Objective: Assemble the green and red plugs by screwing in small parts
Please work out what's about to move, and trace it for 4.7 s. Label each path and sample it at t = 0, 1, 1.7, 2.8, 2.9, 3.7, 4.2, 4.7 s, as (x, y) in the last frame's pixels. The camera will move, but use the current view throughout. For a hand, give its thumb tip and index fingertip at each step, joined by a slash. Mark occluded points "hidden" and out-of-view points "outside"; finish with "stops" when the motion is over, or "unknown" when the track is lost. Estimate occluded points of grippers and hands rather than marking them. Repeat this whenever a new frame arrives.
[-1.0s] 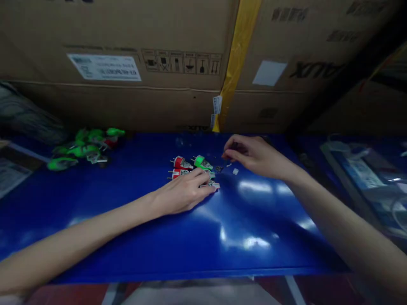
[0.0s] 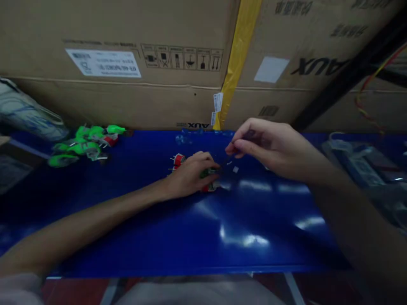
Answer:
small thin metal screwdriver: (228, 164) (220, 164) (222, 173) (219, 178) stops
left hand: (219, 176)/(220, 172) (214, 174)/(212, 177) (211, 185)/(212, 180) (207, 192)/(215, 189) stops
right hand: (233, 146)/(233, 149) (226, 152)/(225, 154) (231, 156)/(230, 160) (222, 171)/(218, 171) (222, 168)/(219, 169) (222, 167)/(219, 171) (223, 170)/(218, 176) (222, 166)/(220, 168)

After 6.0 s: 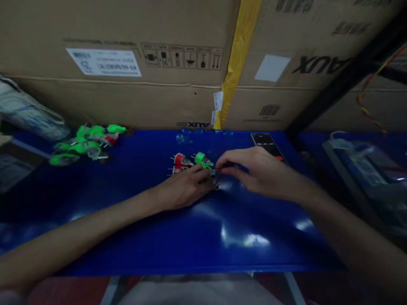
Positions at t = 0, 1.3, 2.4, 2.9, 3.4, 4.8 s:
right hand: (222, 169)/(218, 173) (223, 166)/(221, 168) (225, 167)/(220, 169) (222, 159)/(223, 162) (223, 167)/(220, 172) (224, 167)/(220, 173)

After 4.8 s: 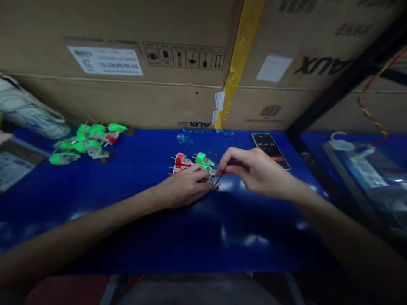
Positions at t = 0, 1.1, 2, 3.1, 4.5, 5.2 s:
small thin metal screwdriver: (218, 179) (227, 162) hidden hidden hidden hidden
left hand: (208, 190)/(215, 188) (210, 182)/(214, 172) (186, 156)/(189, 155) (185, 166)/(182, 163) stops
right hand: (225, 167)/(221, 172) (228, 143)/(223, 145) (234, 160)/(231, 165) (191, 160)/(188, 160) (190, 163)/(189, 162) (190, 165)/(187, 166)

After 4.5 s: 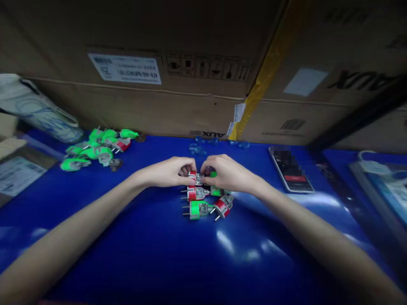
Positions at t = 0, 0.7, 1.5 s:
right hand: (204, 178)/(202, 176) (203, 180)/(200, 180) (233, 159)/(238, 166)

